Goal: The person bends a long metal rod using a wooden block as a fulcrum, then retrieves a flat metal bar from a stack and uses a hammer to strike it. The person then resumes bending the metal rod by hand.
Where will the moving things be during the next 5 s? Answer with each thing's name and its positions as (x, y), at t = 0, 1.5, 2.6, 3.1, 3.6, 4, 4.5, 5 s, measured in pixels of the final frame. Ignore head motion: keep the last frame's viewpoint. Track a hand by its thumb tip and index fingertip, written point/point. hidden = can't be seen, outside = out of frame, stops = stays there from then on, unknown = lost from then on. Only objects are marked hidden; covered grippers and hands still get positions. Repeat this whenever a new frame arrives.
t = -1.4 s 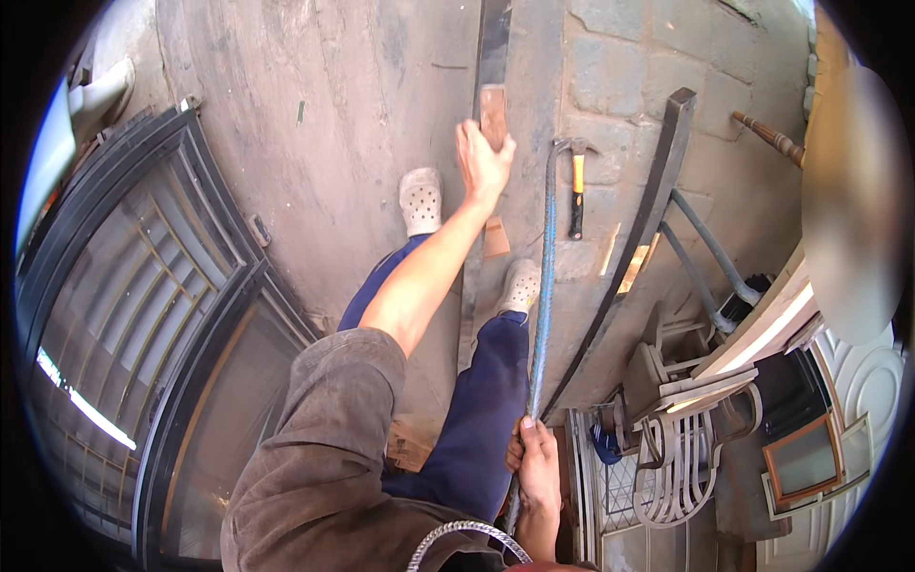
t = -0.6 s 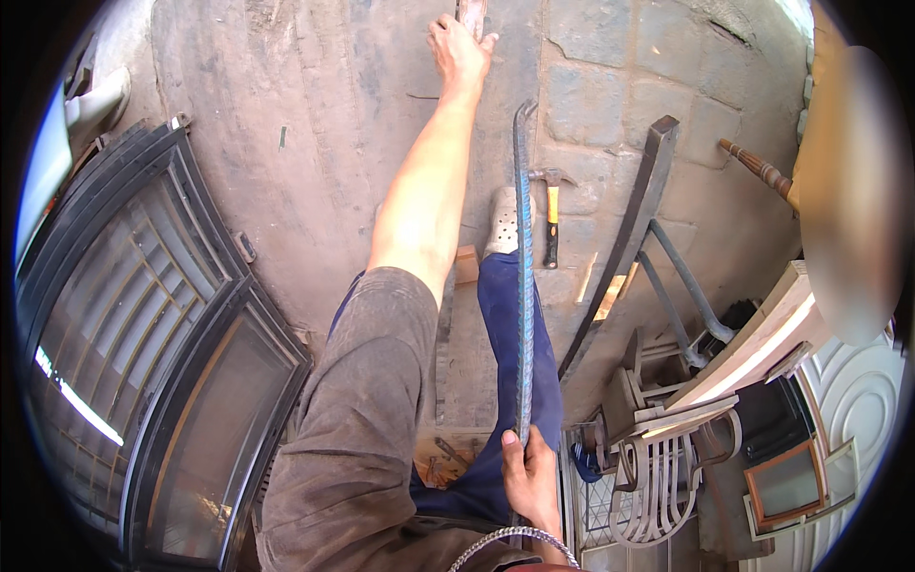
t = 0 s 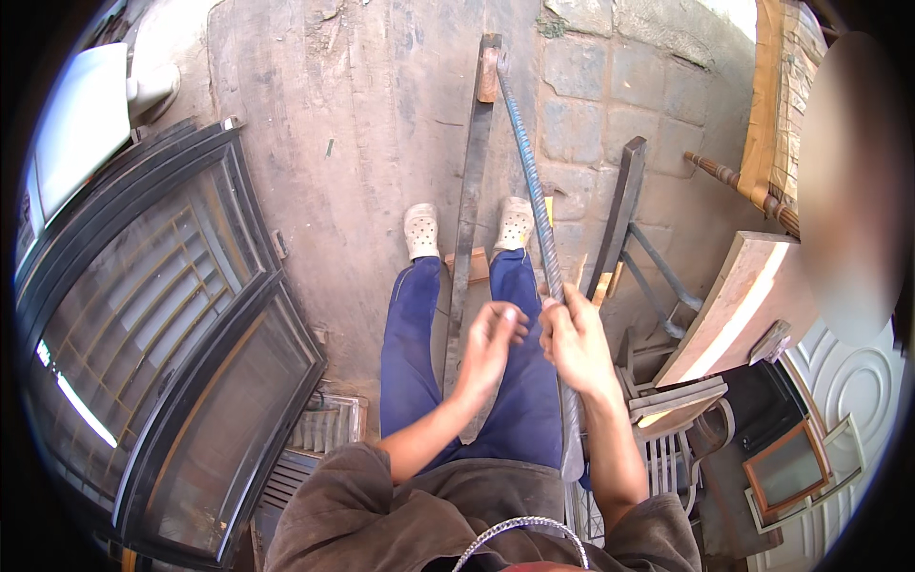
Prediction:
blue rebar crowbar: (545, 240) (501, 210) (500, 183) (532, 184) (448, 342) (455, 357) (371, 326) (268, 266)
left hand: (514, 308)/(520, 310) (501, 343)/(480, 339) (469, 279)/(463, 280) (425, 288)/(418, 285) (424, 464)/(406, 459) (443, 474)/(456, 463) (345, 423)/(358, 418) (263, 350)/(268, 353)
right hand: (551, 304)/(540, 300) (484, 277)/(501, 272) (466, 203)/(469, 210) (489, 189)/(494, 209) (427, 314)/(438, 323) (441, 321)/(444, 328) (528, 346)/(521, 341) (388, 441)/(388, 437)

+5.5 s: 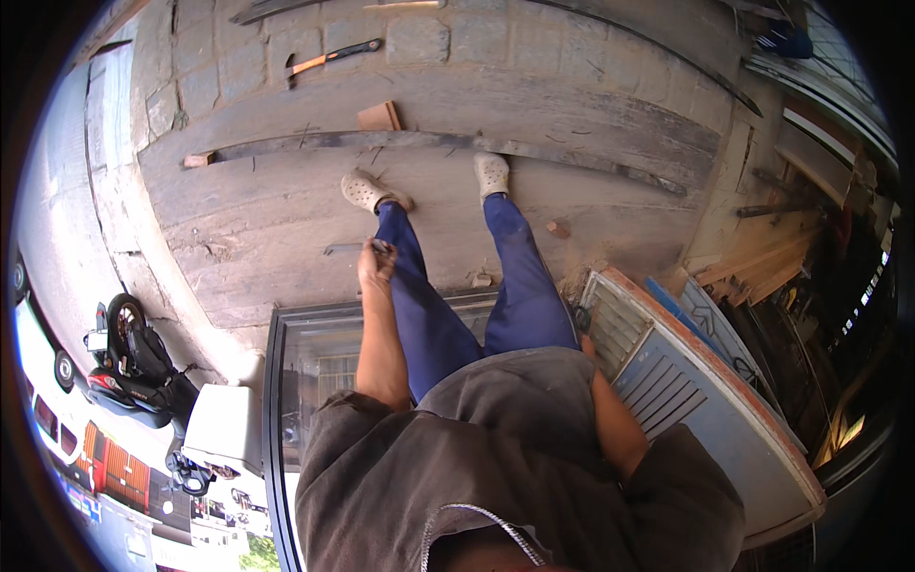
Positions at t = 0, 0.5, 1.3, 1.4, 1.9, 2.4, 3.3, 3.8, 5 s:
blue rebar crowbar: (357, 249) (375, 220) (392, 201) stops
long dark wooden plank: (426, 140) (426, 140) (453, 147) (439, 134) (435, 107) (443, 112) (543, 11) (506, 30) (506, 30)
left hand: (366, 238)/(371, 243) (399, 193)/(402, 198) (399, 139)/(388, 128) (397, 131)/(387, 121) (425, 134)/(410, 113) (399, 129)/(393, 101) (522, 35)/(527, 5) (478, 113)/(471, 88) (404, 166)/(392, 158)
right hand: (571, 330)/(570, 329) (568, 214)/(570, 216) (485, 152)/(500, 131) (494, 131)/(515, 115) (507, 135)/(521, 104) (530, 142)/(534, 120) (630, 65)/(641, 58) (560, 78)/(558, 78) (568, 175)/(569, 175)

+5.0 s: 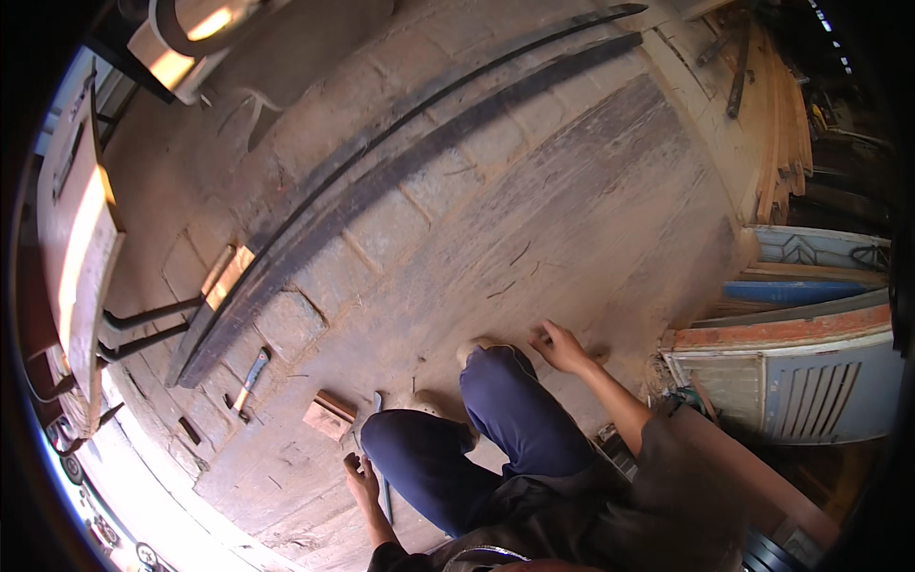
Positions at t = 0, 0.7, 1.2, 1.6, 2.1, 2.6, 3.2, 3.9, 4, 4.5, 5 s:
left hand: (367, 458)/(354, 453) (496, 554)/(496, 546) (576, 273)/(558, 302) (625, 22)/(608, 73) outside/(692, 10) (716, 34)/(697, 59) (723, 545)/(729, 522) outside/(619, 567) outside outside outside
right hand: (531, 341)/(537, 331) (764, 489)/(743, 492) (831, 302)/(815, 304) (842, 270)/(826, 267) (865, 224)/(840, 215) (867, 213)/(844, 214) unknown

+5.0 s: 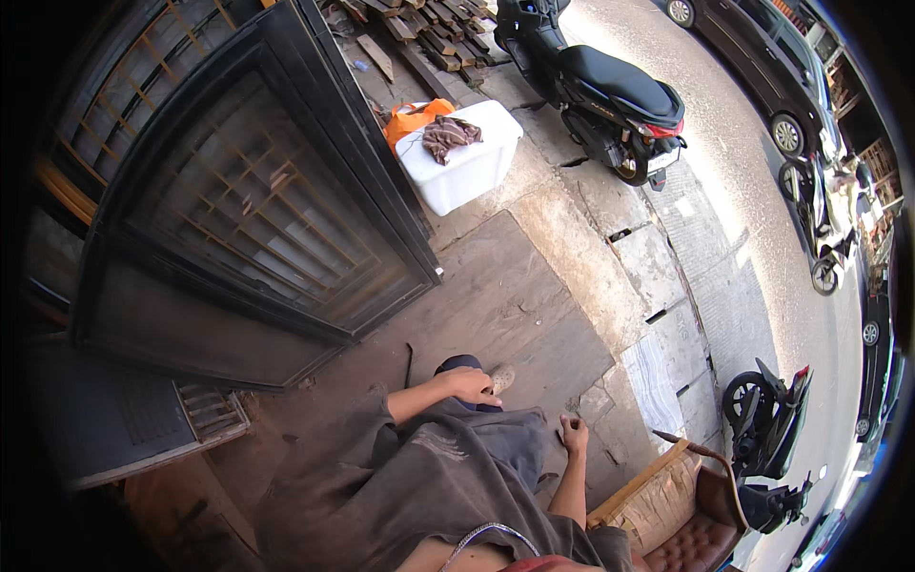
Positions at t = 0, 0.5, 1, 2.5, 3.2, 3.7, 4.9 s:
left hand: (493, 408)/(475, 399) (585, 306)/(579, 305) (607, 189)/(604, 192) (508, 46)/(505, 54) (425, 35)/(427, 39) (412, 27)/(413, 31) (417, 2)/outside
right hand: (561, 418)/(569, 425) (611, 335)/(609, 343) (636, 248)/(636, 259) (511, 69)/(518, 75) (485, 30)/(492, 35) (482, 10)/(484, 14) (455, 6)/(459, 9)

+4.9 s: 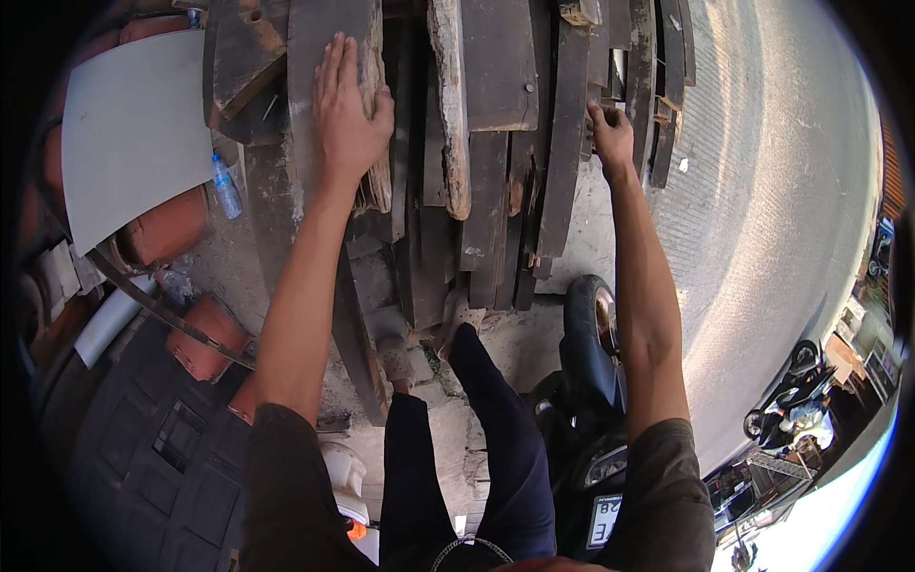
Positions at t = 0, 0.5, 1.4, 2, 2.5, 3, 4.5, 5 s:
long brown wooden beam: (578, 11) outside hidden hidden outside (671, 22) (691, 106) outside
left hand: (383, 84)/(349, 39) (374, 94)/(351, 42) (379, 92)/(354, 44) (387, 94)/(359, 47) (378, 90)/(355, 47) (537, 195)/(510, 177) (661, 135)/(569, 123) (592, 35)/(513, 59)
right hand: (591, 105)/(595, 111) outside/(602, 10) outside/(624, 2) (742, 56)/(701, 81) (582, 401)/(563, 357) (581, 454)/(550, 420) (622, 389)/(579, 351) (567, 345)/(546, 307)

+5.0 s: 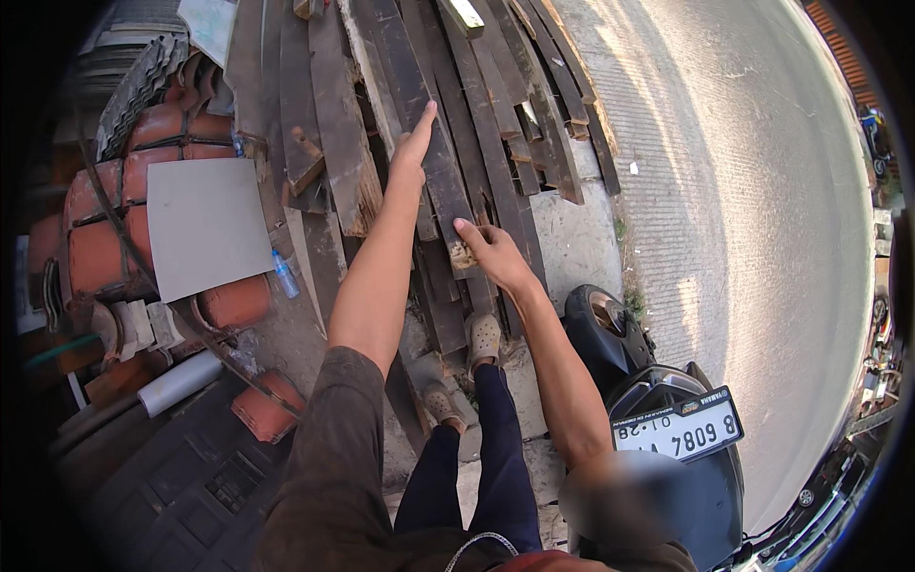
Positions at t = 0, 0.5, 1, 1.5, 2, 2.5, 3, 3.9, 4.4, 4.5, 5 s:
long brown wooden beam: (407, 79) (406, 93) (409, 100) (399, 90) (394, 162) (433, 233) (473, 336) (462, 418) (467, 446) (469, 455) (445, 518)
left hand: (429, 104)/(424, 131) (436, 149)/(400, 159) (421, 143)/(412, 173) (447, 190)/(400, 195) (429, 277)/(401, 274) (486, 407)/(454, 392) (427, 406)/(428, 398) (452, 289)/(434, 293) (462, 413)/(459, 400) (459, 439)/(458, 423) (422, 525)/(438, 489)
right hand: (458, 220)/(471, 236) (453, 239)/(436, 260) (478, 250)/(447, 268) (463, 299)/(434, 299) (550, 339)/(539, 339) (466, 289)/(463, 314) (500, 432)/(500, 438) (486, 564)/(489, 558) outside outside outside

